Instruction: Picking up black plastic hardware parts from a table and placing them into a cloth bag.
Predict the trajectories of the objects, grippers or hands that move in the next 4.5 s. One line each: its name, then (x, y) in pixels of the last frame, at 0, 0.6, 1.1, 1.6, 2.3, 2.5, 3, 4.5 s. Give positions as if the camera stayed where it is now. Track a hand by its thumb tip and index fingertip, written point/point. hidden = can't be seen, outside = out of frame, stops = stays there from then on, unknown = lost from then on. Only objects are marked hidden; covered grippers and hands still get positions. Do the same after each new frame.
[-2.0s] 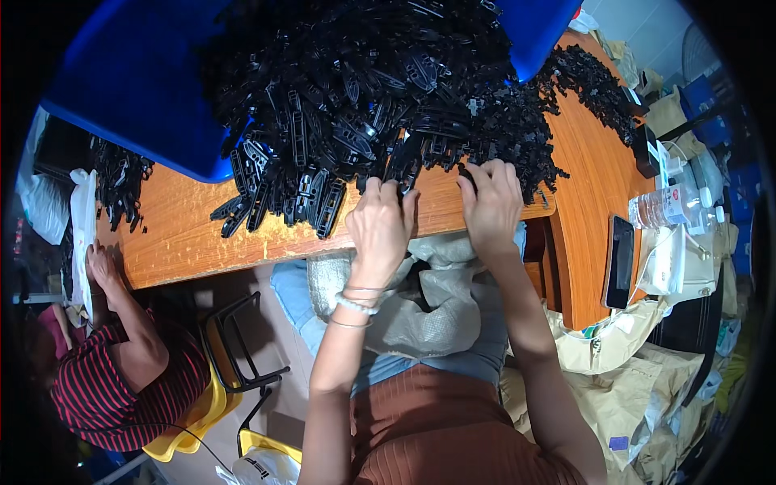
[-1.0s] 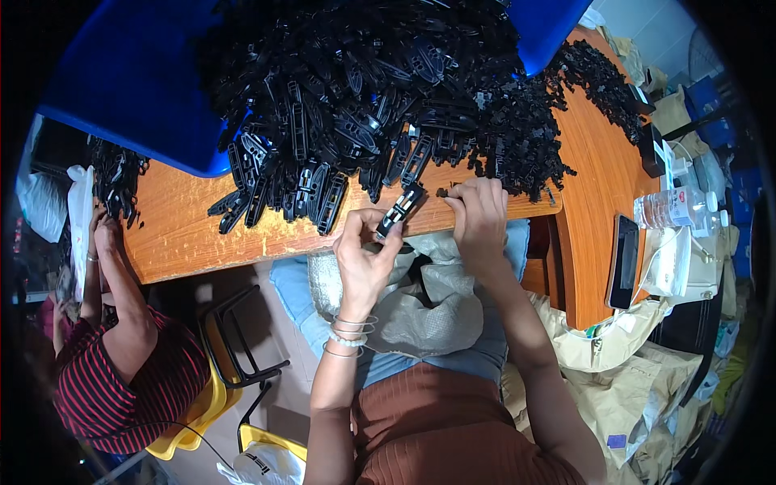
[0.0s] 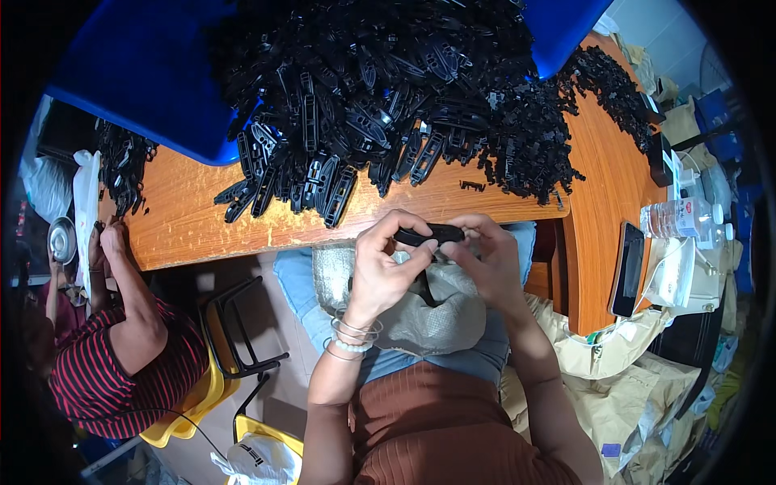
black oblong plastic clip: (427, 158) (432, 155) (439, 237) (432, 244) (432, 259) (424, 283) hidden hidden
small black plastic insert: (473, 186) (464, 192) (457, 228) hidden hidden hidden hidden hidden
left hand: (429, 243)/(423, 227) (423, 186)/(422, 163) (448, 254)/(443, 213) (444, 254)/(444, 234) (436, 269)/(435, 250) (423, 256)/(420, 250) (451, 130)/(457, 108) (441, 246)/(443, 237)
right hand: (447, 249)/(449, 227) (473, 197)/(477, 189) (472, 239)/(475, 228) (470, 251)/(465, 239) (449, 271)/(443, 244) (446, 283)/(436, 267) (513, 196)/(519, 190) (467, 256)/(464, 241)

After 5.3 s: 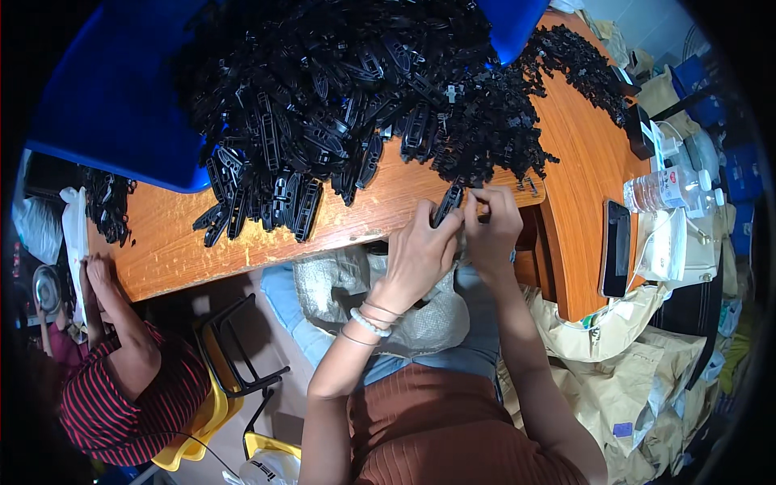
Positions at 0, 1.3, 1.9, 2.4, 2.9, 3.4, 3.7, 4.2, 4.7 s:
black oblong plastic clip: (447, 205) (419, 228) (406, 243) (390, 293) hidden hidden hidden hidden hidden
black oblong plastic clip: hidden hidden hidden hidden hidden (404, 243) (404, 251) (399, 288) hidden
small black plastic insert: hidden (442, 207) (424, 236) hidden hidden hidden hidden hidden hidden
small black plastic insert: hidden hidden (446, 202) (446, 202) (421, 209) (421, 235) hidden hidden hidden
left hand: (450, 234)/(458, 214) (414, 240)/(414, 218) (415, 252)/(412, 233) (383, 259)/(387, 263) (422, 129)/(415, 100) (412, 254)/(404, 233) (415, 260)/(411, 241) (398, 261)/(401, 257) (426, 150)/(419, 147)
right hand: (473, 197)/(479, 194) (455, 223)/(452, 214) (438, 244)/(433, 233) (431, 265)/(421, 252) (439, 214)/(438, 207) (436, 243)/(438, 232) (435, 257)/(427, 244) (426, 281)/(417, 263) (443, 191)/(441, 182)

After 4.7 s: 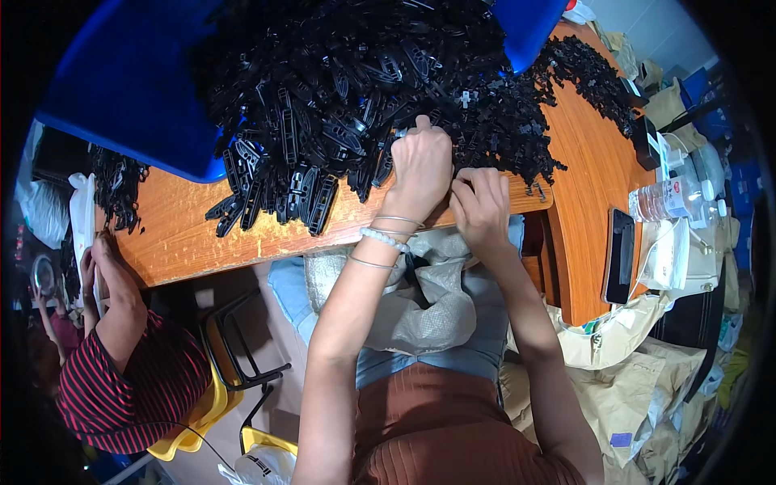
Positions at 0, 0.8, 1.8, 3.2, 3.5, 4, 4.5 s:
black oblong plastic clip: hidden (398, 217) (400, 237) hidden hidden hidden hidden
black oblong plastic clip: hidden hidden hidden (318, 160) (400, 209) (402, 230) (403, 248)
small black plastic insert: hidden hidden hidden (456, 190) (428, 196) (419, 225) hidden
left hand: (441, 152)/(434, 149) (404, 224)/(395, 209) (401, 244)/(398, 232) (329, 176)/(321, 187) (390, 226)/(385, 205) (401, 239)/(401, 220) (404, 256)/(400, 240)
right hand: (455, 192)/(453, 183) (442, 186)/(441, 181) (417, 250)/(409, 229) (465, 175)/(467, 172) (449, 200)/(444, 192) (438, 230)/(431, 223) (423, 257)/(419, 234)

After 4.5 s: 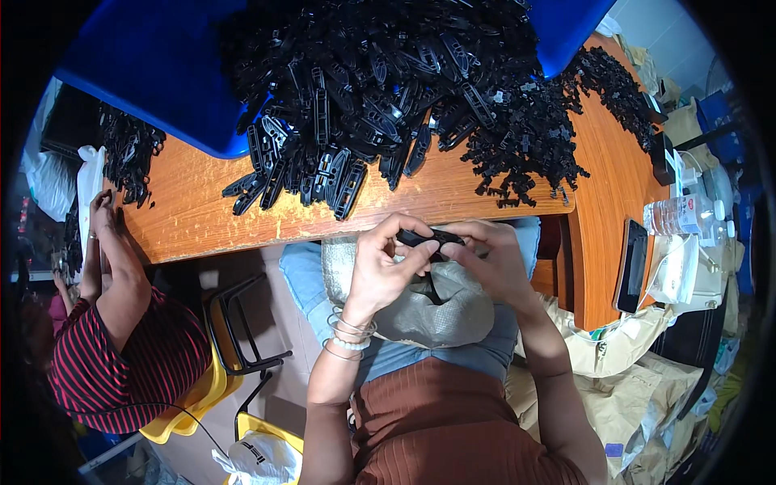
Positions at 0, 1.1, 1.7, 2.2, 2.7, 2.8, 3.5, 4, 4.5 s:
black oblong plastic clip: hidden (435, 204) (455, 224) (427, 240) (426, 263) hidden hidden hidden hidden
black oblong plastic clip: hidden hidden hidden hidden hidden hidden hidden (427, 224) (426, 248)
small black plastic insert: hidden (477, 187) (446, 221) hidden hidden hidden hidden hidden hidden
small black plastic insert: hidden hidden (509, 201) (509, 201) (509, 201) (509, 201) (487, 210) (486, 211) (442, 242)
left hand: (429, 248)/(425, 231) (412, 216)/(407, 197) (433, 250)/(431, 215) (442, 247)/(440, 227) (424, 266)/(432, 256) (417, 266)/(426, 257) (365, 146)/(375, 122) (431, 236)/(423, 213) (431, 257)/(433, 237)
right hand: (447, 250)/(445, 227) (493, 196)/(492, 188) (466, 230)/(462, 218) (458, 246)/(451, 234) (461, 256)/(458, 241) (486, 233)/(483, 221) (495, 210)/(495, 205) (490, 222)/(495, 214) (455, 250)/(452, 240)

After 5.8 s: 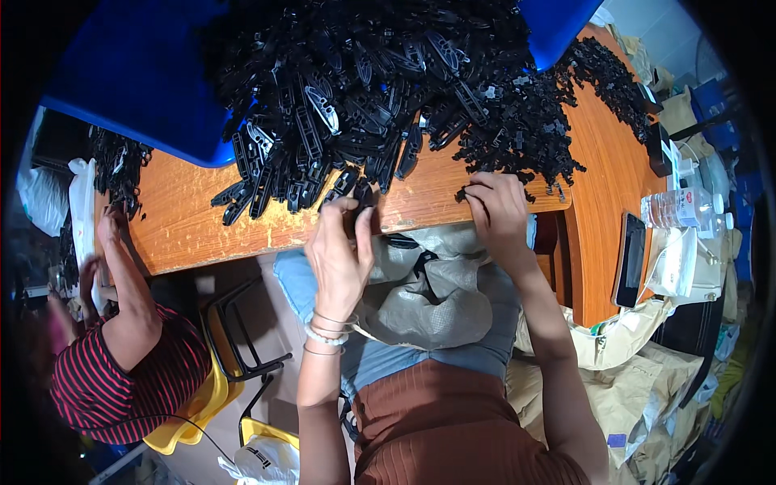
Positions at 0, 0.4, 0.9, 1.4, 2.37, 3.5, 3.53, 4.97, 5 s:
black oblong plastic clip: (358, 206) (413, 229) (409, 236) (408, 274) hidden hidden hidden hidden hidden
black oblong plastic clip: (341, 188) (341, 188) (341, 188) (341, 188) (395, 214) (401, 218) (394, 222) hidden hidden
small black plastic insert: (463, 194) (439, 217) (430, 230) hidden hidden hidden hidden hidden hidden
small black plastic insert: hidden hidden hidden hidden hidden (466, 164) (449, 181) hidden hidden
left hand: (362, 215)/(352, 204) (406, 230)/(398, 190) (421, 246)/(418, 224) (379, 239)/(379, 228) (392, 230)/(380, 220) (397, 231)/(383, 223) (396, 232)/(380, 226) (373, 195)/(372, 175) (364, 181)/(364, 157)
right hand: (473, 195)/(470, 187) (452, 226)/(454, 219) (445, 244)/(437, 235) (458, 252)/(446, 244) (485, 162)/(483, 153) (467, 175)/(464, 164) (460, 184)/(457, 171) (438, 210)/(441, 194) (437, 202)/(442, 187)

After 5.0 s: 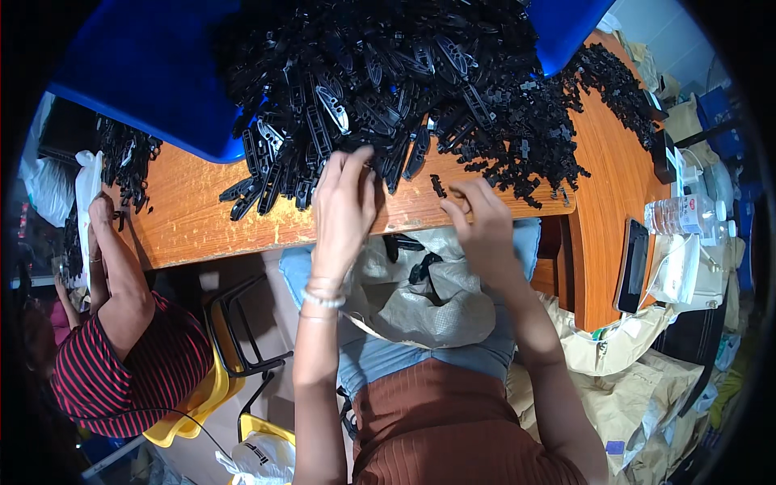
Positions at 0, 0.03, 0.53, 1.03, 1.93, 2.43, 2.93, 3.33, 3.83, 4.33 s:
black oblong plastic clip: hidden hidden (356, 185) (408, 227) (426, 274) hidden hidden hidden hidden hidden
black oblong plastic clip: hidden hidden hidden hidden hidden (389, 165) (418, 228) (427, 235) hidden hidden
black oblong plastic clip: hidden hidden hidden hidden hidden hidden (398, 168) (398, 168) (413, 178) (428, 189)
small black plastic insert: (438, 186) (438, 186) (434, 181) (427, 219) hidden hidden hidden hidden hidden hidden
small black plastic insert: hidden hidden hidden hidden hidden (474, 180) (432, 223) hidden hidden hidden
small black plastic insert: hidden hidden hidden hidden hidden hidden hidden hidden (473, 169) (464, 185)
left hand: (381, 194)/(381, 175) (373, 181)/(374, 157) (368, 183)/(352, 168) (415, 236)/(409, 213) (401, 224)/(399, 218) (380, 182)/(366, 173) (424, 238)/(417, 218) (426, 242)/(423, 227) (423, 170)/(417, 153) (442, 213)/(414, 160)
right hand: (445, 211)/(448, 196) (444, 203)/(449, 189) (440, 186)/(447, 176) (442, 225)/(434, 210) (464, 251)/(458, 239) (483, 189)/(483, 180) (447, 228)/(443, 220) (446, 245)/(441, 226) (480, 179)/(481, 171) (472, 197)/(467, 186)

